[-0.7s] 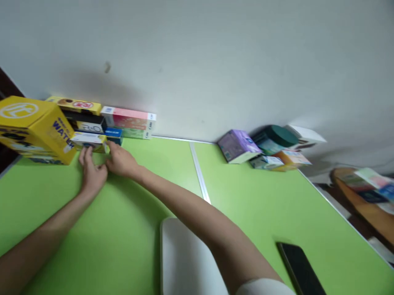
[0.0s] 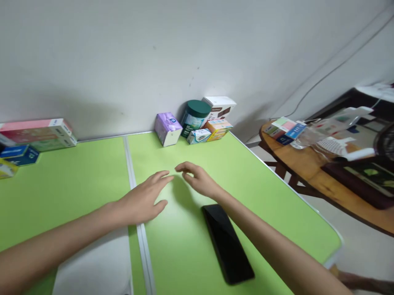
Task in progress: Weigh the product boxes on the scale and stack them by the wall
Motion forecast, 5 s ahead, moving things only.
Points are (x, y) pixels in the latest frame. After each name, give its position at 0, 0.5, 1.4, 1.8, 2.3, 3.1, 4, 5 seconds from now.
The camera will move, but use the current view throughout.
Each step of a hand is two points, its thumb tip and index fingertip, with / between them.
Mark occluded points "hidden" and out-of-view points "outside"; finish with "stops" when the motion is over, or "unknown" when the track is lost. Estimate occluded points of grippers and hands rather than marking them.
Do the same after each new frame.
small white and blue box: (199, 136) (202, 135) (92, 245) (80, 248) (7, 171) outside stops
purple tissue pack: (167, 129) (167, 129) (167, 129) (167, 129) (167, 129) (167, 129) (167, 129) (153, 167)
left hand: (166, 199)/(172, 176) (198, 143)/(191, 132) (64, 269)/(79, 237) (56, 272)/(68, 230) (3, 216)/outside (17, 192)/(0, 169) (170, 151)/(160, 132) (144, 181)/(138, 158)
right hand: (184, 176)/(175, 170) (208, 144)/(209, 135) (115, 251)/(102, 237) (94, 252)/(85, 236) (5, 180)/(5, 168) outside (181, 147)/(183, 135) (165, 176)/(168, 142)

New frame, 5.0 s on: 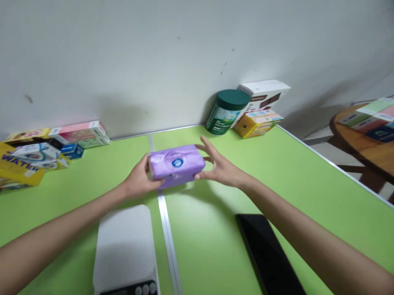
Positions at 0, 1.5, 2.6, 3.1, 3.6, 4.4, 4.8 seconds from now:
purple tissue pack: (177, 166) (53, 173) stops
orange and yellow pack: (257, 124) (257, 124) (257, 124) (257, 121) (252, 137) (145, 209) (158, 214)
left hand: (167, 179)/(161, 155) (58, 199)/(42, 182) (194, 211)/(201, 204) (254, 147)/(249, 126) (259, 153)/(249, 127) outside/(104, 213) (100, 294)/(99, 219)
right hand: (190, 176)/(194, 139) (53, 180)/(64, 161) (206, 200)/(193, 188) (272, 134)/(279, 121) (273, 152)/(278, 141) outside/(138, 241) (144, 269)/(151, 214)

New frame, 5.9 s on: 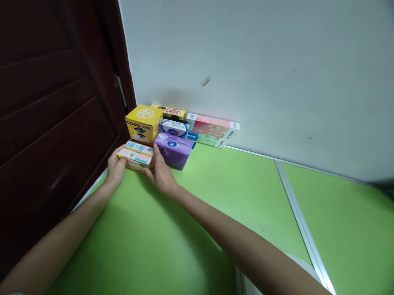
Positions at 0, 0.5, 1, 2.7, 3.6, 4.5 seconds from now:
left hand: (126, 160)/(128, 147) (128, 154)/(127, 145) (137, 164)/(118, 149) unknown
right hand: (144, 169)/(151, 145) (143, 165)/(144, 146) (166, 175)/(160, 150) unknown

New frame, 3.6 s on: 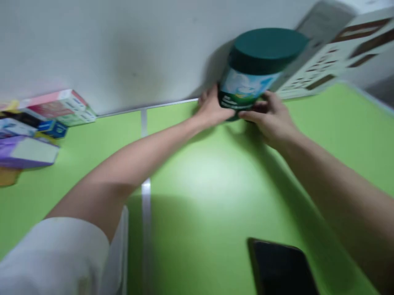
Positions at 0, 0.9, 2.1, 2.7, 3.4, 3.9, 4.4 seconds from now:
green lidded tub: (255, 72) (96, 235) outside outside hidden hidden hidden
white Super Meal box: (332, 51) (332, 51) (332, 51) (332, 51) (332, 51) (332, 51) (358, 43)
left hand: (237, 114)/(219, 86) outside/(37, 240) outside outside outside (276, 146)/(298, 111) unknown
right hand: (239, 112)/(252, 92) (60, 285)/(94, 244) outside outside/(5, 197) outside (322, 141)/(326, 118) (343, 64)/(349, 55)

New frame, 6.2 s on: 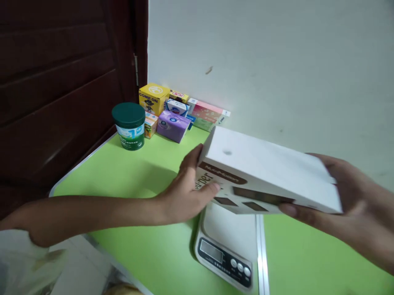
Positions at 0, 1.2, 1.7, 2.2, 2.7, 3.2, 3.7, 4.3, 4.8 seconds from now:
white Super Meal box: (262, 176) (170, 124) (171, 125) (171, 125) (244, 164) (284, 221) (266, 208) outside outside
left hand: (220, 187)/(207, 143) (167, 165)/(162, 141) (173, 207)/(197, 193) (151, 172)/(163, 159) (180, 177)/(174, 141) (227, 223)/(229, 177) (236, 228)/(240, 197) outside outside

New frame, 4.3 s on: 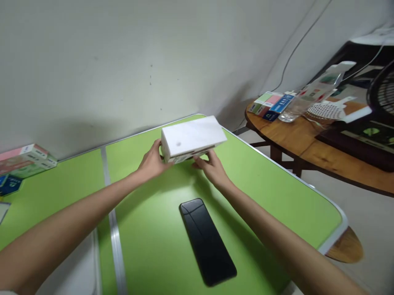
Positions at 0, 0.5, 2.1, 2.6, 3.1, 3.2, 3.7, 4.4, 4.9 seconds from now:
purple tissue pack: outside outside outside outside outside outside outside (70, 234) (201, 128)
white Super Meal box: (192, 140) (191, 104) (112, 159) stops
left hand: (173, 164)/(164, 140) (178, 122)/(169, 111) outside/(31, 271) outside outside outside outside (72, 254)/(68, 210) (195, 141)/(185, 127)
right hand: (192, 156)/(195, 147) (191, 115)/(195, 112) outside unknown

